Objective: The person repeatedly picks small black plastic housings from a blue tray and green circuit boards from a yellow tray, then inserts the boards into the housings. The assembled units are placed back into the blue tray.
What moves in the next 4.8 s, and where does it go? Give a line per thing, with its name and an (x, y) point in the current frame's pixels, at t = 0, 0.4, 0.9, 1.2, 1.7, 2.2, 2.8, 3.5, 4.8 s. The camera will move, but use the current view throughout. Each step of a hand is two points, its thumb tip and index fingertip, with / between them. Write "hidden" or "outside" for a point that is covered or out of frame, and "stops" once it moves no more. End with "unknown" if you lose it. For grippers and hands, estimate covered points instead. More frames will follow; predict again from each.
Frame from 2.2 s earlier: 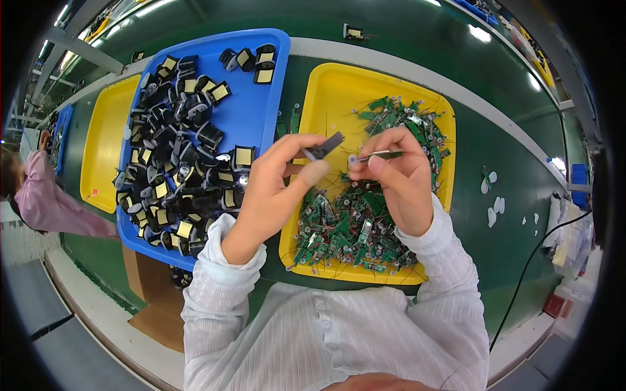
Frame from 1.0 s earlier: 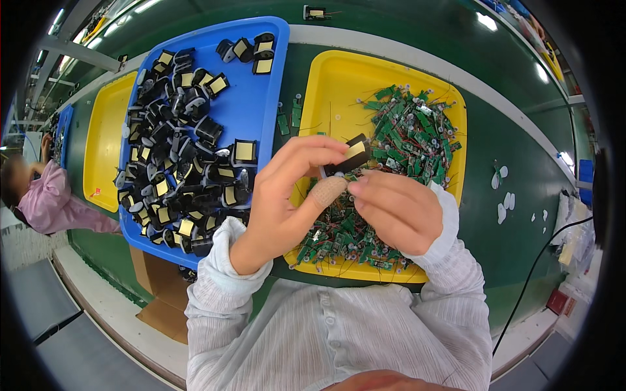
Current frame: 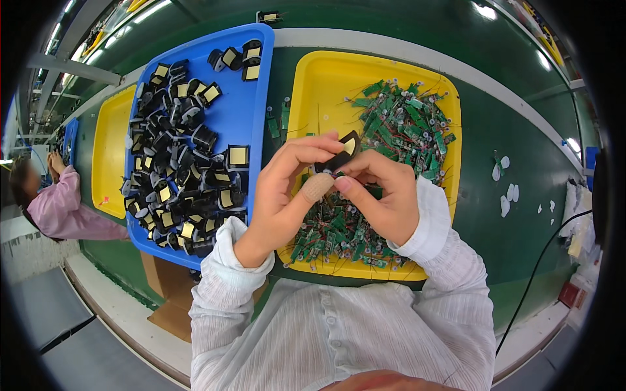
black plastic housing with grey cap: (341, 152) (337, 163) (339, 158) (329, 159) (326, 163) (324, 166) (326, 167) (325, 169) (382, 40)
green circuit board with wires: (337, 175) (331, 189) (336, 181) (336, 178) (345, 169) (345, 167) (343, 171) (339, 176) (387, 46)
left hand: (328, 181)/(330, 158) (318, 185)/(327, 169) (323, 183)/(330, 160) (330, 190)/(329, 158) (320, 170)/(327, 139) (311, 168)/(322, 139) (319, 171)/(325, 142) (316, 174)/(328, 143) (223, 160)/(227, 147)
right hand: (339, 183)/(340, 174) (332, 198)/(332, 183) (335, 190)/(336, 174) (341, 185)/(336, 173) (350, 176)/(350, 161) (352, 173)/(350, 161) (348, 178)/(350, 167) (345, 179)/(340, 180) (396, 54)/(395, 47)

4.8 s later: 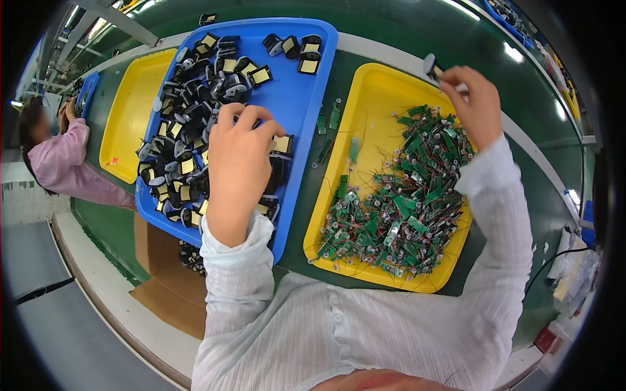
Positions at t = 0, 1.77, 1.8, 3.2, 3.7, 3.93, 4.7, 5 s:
black plastic housing with grey cap: (433, 68) (399, 43) stops
green circuit board with wires: hidden (405, 159) (403, 160) (394, 189) (386, 192) (376, 209) (377, 188) (382, 188)
left hand: (266, 143)/(274, 131) (372, 178)/(375, 155) (377, 182)/(380, 159) (377, 192)/(377, 167) (362, 180)/(366, 161) (365, 183)/(369, 168) (365, 186)/(367, 168) (374, 193)/(370, 169)
right hand: (444, 84)/(445, 79) (409, 170)/(403, 156) (408, 166)/(401, 152) (408, 211)/(403, 207) (395, 182)/(392, 166) (382, 202)/(368, 199) (384, 197)/(384, 186) (385, 196)/(385, 187)

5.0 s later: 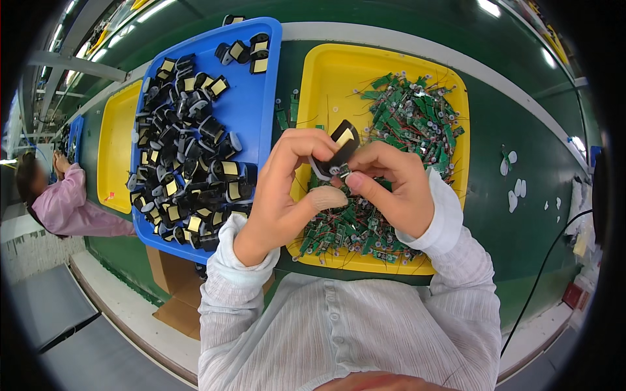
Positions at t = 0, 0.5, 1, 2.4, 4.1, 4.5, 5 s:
black plastic housing with grey cap: (338, 148) (326, 164) (332, 165) (329, 159) (361, 16) stops
black plastic housing with grey cap: hidden hidden hidden hidden (206, 119) (267, 137) (302, 140)
left hand: (335, 181)/(325, 157) (322, 171)/(329, 134) (330, 168)/(335, 141) (337, 174)/(333, 130) (222, 122)/(199, 113) (260, 120)/(265, 125) (293, 130)/(294, 133)
right hand: (350, 181)/(348, 172) (358, 174)/(355, 162) (362, 172)/(359, 157) (352, 176)/(351, 176) (391, 63)/(387, 49) (401, 160)/(398, 150) (408, 180)/(405, 169)

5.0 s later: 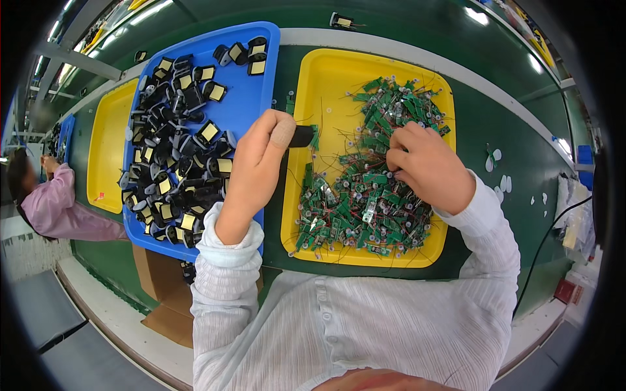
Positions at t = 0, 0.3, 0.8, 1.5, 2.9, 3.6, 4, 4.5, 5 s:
black plastic housing with grey cap: (298, 136) (314, 121) (334, 130) (336, 130) (350, 136) (324, 139) (330, 154) stops
green circuit board with wires: hidden (390, 136) (368, 146) (349, 152) (344, 160) (343, 165) (351, 162) (348, 164) (343, 168)
left hand: (291, 126)/(290, 130) (316, 146)/(309, 122) (341, 167)/(329, 137) (344, 169)/(330, 138) (332, 161)/(336, 141) (330, 163)/(319, 132) (326, 154)/(326, 144) (338, 167)/(328, 145) (344, 168)/(334, 136)
right hand: (398, 176)/(395, 166) (389, 147)/(386, 141) (363, 155)/(355, 129) (359, 170)/(357, 155) (348, 172)/(348, 158) (349, 175)/(347, 161) (358, 166)/(355, 153) (356, 170)/(356, 160) (347, 177)/(348, 175)

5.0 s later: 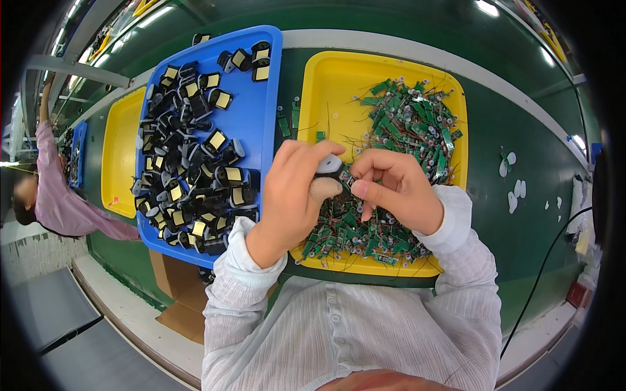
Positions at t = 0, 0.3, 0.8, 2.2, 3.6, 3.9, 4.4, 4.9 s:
black plastic housing with grey cap: (332, 171) (344, 162) (345, 164) (206, 36) stops
green circuit board with wires: (347, 180) (349, 172) (347, 165) hidden hidden hidden hidden hidden
black plastic housing with grey cap: hidden hidden hidden (242, 150) (326, 174) (327, 159) (345, 151) (343, 147)
green circuit board with wires: hidden hidden hidden hidden (377, 161) (375, 150) (362, 163) (353, 168)
left hand: (347, 182)/(337, 147) (337, 171)/(344, 125) (339, 172)/(340, 126) (264, 131)/(245, 120) (325, 177)/(331, 146) (328, 171)/(331, 146) (340, 177)/(335, 147) (345, 182)/(337, 151)
right hand: (350, 190)/(352, 186) (352, 181)/(358, 174) (354, 178)/(357, 170) (389, 106)/(391, 94) (380, 161)/(374, 158) (381, 156)/(372, 146) (370, 175)/(367, 152) (358, 178)/(359, 165)

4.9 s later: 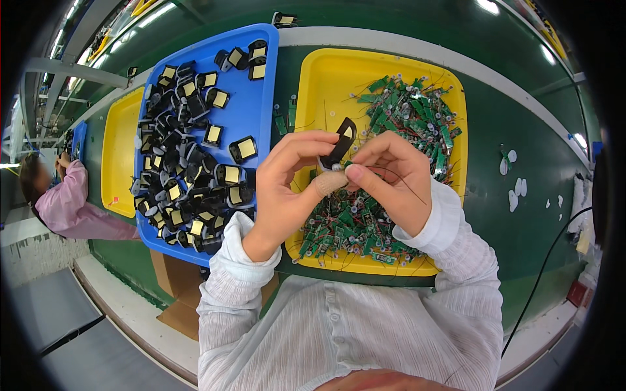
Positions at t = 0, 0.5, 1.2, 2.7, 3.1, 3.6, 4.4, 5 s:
black plastic housing with grey cap: (338, 145) (343, 148) (338, 149) (311, 150) (323, 162) (326, 164) (331, 152) (372, 114)
green circuit board with wires: (349, 166) (345, 170) (339, 179) (341, 163) (346, 165) (343, 165) (341, 167) (382, 134)
left hand: (341, 180)/(333, 149) (339, 180)/(331, 155) (327, 177)/(327, 157) (317, 162)/(313, 133) (320, 157)/(323, 141) (331, 167)/(326, 142) (337, 170)/(338, 122) (290, 149)/(285, 122)
right hand: (353, 176)/(355, 163) (350, 177)/(355, 168) (345, 184)/(347, 172) (348, 175)/(344, 160) (355, 165)/(350, 158) (351, 169)/(352, 162) (347, 180)/(352, 171) (392, 145)/(392, 131)

